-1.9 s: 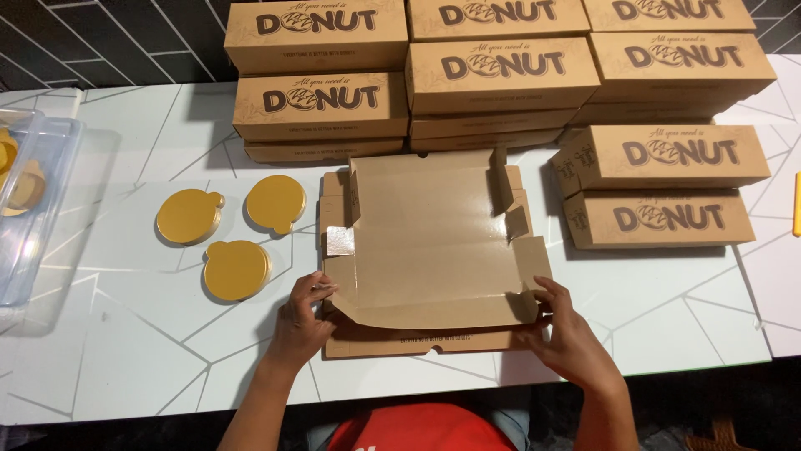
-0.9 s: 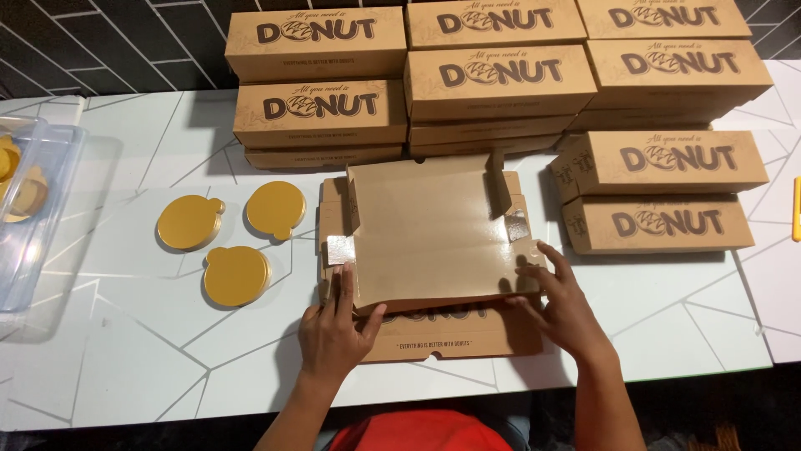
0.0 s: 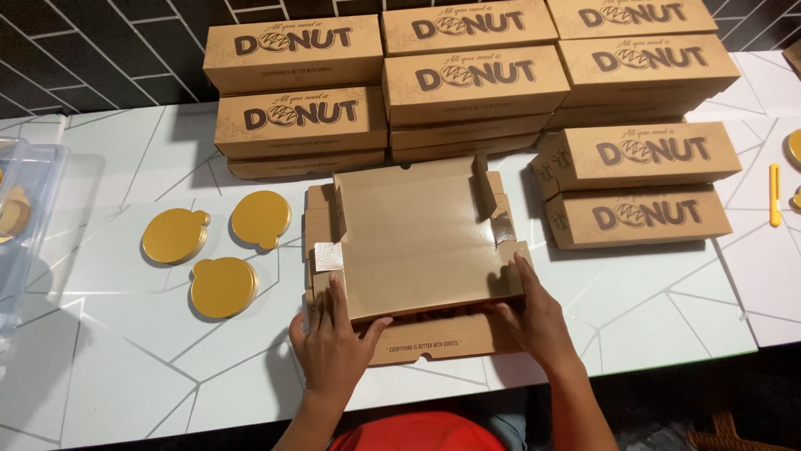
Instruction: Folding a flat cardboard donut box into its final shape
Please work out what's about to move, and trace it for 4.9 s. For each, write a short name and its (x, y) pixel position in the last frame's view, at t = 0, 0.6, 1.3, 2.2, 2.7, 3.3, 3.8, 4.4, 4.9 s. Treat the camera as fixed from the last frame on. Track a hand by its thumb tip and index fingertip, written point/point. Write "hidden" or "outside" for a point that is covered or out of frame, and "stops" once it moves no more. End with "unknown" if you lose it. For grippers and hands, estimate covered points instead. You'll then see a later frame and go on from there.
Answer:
left hand: (390, 318)/(333, 277) (472, 311)/(466, 288) (495, 302)/(484, 266) (513, 299)/(510, 264) (509, 265)/(504, 268) (505, 267)/(501, 268) (511, 266)/(507, 265) stops
right hand: (498, 306)/(518, 256) (517, 301)/(553, 264) (523, 284)/(519, 281) (534, 277)/(527, 281) (532, 279)/(524, 282) (519, 280)/(520, 285) (523, 276)/(521, 283) (525, 277)/(522, 285) (526, 275)/(517, 280)

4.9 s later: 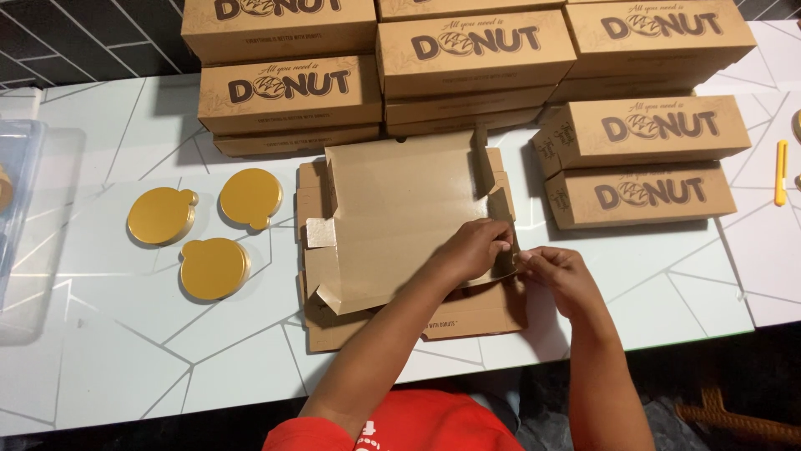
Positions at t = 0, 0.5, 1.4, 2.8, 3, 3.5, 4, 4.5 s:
left hand: (508, 245)/(505, 247) (510, 249)/(507, 246) (491, 280)/(484, 272) (494, 257)/(493, 251) (496, 257)/(509, 235) (495, 260)/(502, 252) (497, 264)/(499, 260) (498, 265)/(492, 257)
right hand: (522, 254)/(514, 260) (520, 255)/(517, 265) (518, 265)/(522, 263) (512, 270)/(517, 269) (511, 275)/(516, 275) (513, 275)/(513, 277) (523, 273)/(519, 279) (516, 269)/(513, 276)

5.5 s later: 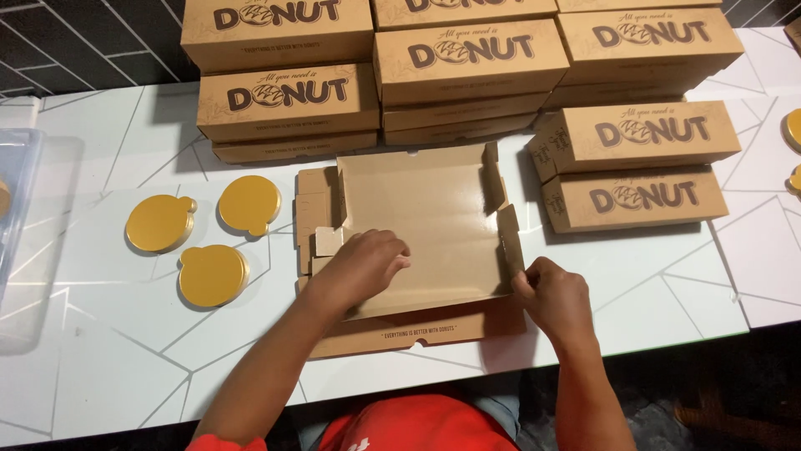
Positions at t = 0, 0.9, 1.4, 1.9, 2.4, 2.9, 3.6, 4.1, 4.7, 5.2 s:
left hand: (404, 264)/(403, 259) (351, 329)/(332, 308) (325, 308)/(336, 316) (339, 301)/(343, 313) (341, 302)/(349, 308) (334, 311)/(342, 284) (336, 309)/(341, 304) (341, 304)/(345, 301) (343, 304)/(352, 293) (340, 307)/(349, 293)
right hand: (522, 274)/(530, 283) (391, 328)/(373, 304) (362, 322)/(360, 311) (371, 300)/(369, 303) (374, 299)/(369, 298) (366, 301)/(361, 296) (353, 301)/(363, 302) (351, 299)/(353, 304) stops

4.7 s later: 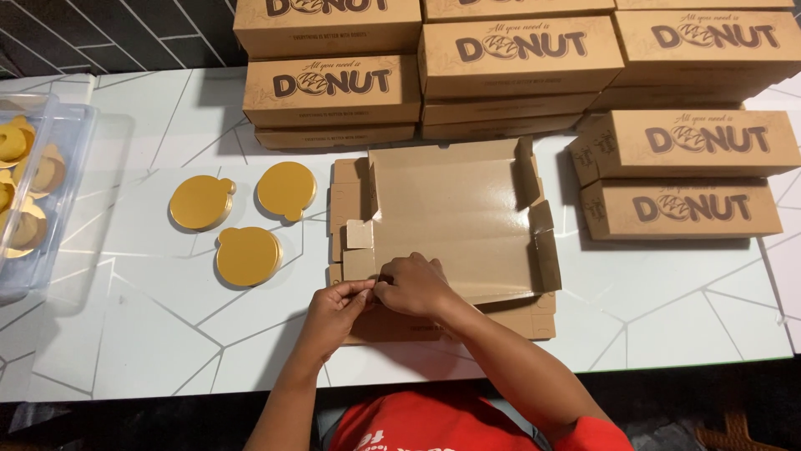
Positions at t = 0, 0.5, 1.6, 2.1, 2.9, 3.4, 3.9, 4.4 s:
left hand: (370, 294)/(379, 284) (367, 296)/(376, 283) (360, 288)/(358, 280) (364, 288)/(369, 293) stops
right hand: (380, 287)/(381, 288) (381, 286)/(383, 290) (387, 322)/(388, 313) (388, 307)/(385, 306) (394, 307)/(382, 295) (394, 307)/(379, 281) stops

